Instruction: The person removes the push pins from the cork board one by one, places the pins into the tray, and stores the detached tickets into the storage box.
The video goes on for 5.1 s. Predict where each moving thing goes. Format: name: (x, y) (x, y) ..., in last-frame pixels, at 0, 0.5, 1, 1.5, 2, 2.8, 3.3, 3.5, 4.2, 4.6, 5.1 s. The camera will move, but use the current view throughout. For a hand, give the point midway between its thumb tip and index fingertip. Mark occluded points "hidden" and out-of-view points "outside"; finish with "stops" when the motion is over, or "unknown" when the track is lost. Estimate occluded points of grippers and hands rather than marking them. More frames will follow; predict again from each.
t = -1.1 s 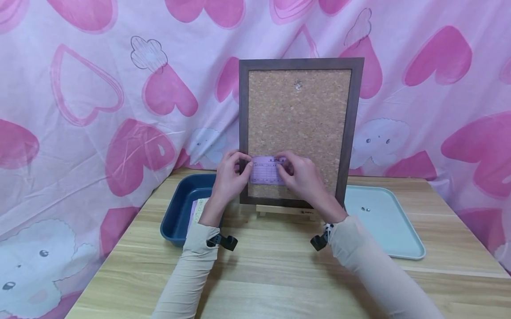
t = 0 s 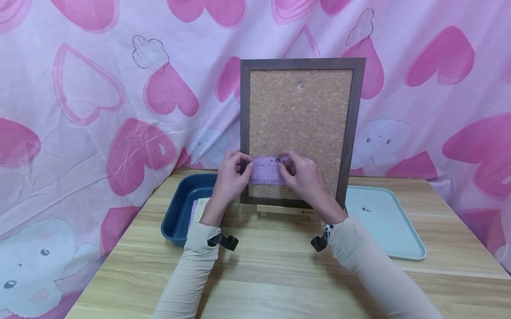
purple paper ticket: (277, 171) (277, 171) (277, 171) (277, 171) (279, 172) (276, 171) (273, 170) (270, 171) (256, 175) (251, 174) (243, 177)
clear push pin: (278, 159) (277, 160) (277, 160) (279, 163) (288, 166) (311, 172) (330, 170) (338, 170) (359, 171) (367, 174) (367, 183)
left hand: (253, 163) (255, 165) (255, 165) (255, 165) (254, 165) (251, 163) (248, 162) (246, 162) (231, 166) (227, 165) (219, 164)
right hand: (279, 161) (280, 161) (279, 163) (281, 167) (290, 169) (314, 175) (333, 174) (341, 174) (361, 175) (370, 177) (371, 186)

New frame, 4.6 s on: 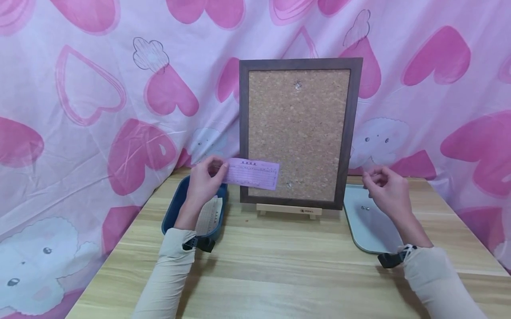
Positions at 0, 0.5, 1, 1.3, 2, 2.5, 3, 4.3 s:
purple paper ticket: (251, 174) (242, 177) (232, 177) (221, 180) (206, 190) (203, 207) (204, 211) (204, 215)
clear push pin: (365, 173) (365, 182) (363, 188) (361, 191) (360, 192) (359, 194) (362, 194) (359, 202)
left hand: (226, 164) (219, 163) (206, 162) (198, 161) (186, 169) (198, 182) (209, 188) (215, 190)
right hand: (368, 175) (369, 184) (366, 192) (365, 193) (364, 194) (363, 196) (367, 196) (363, 204)

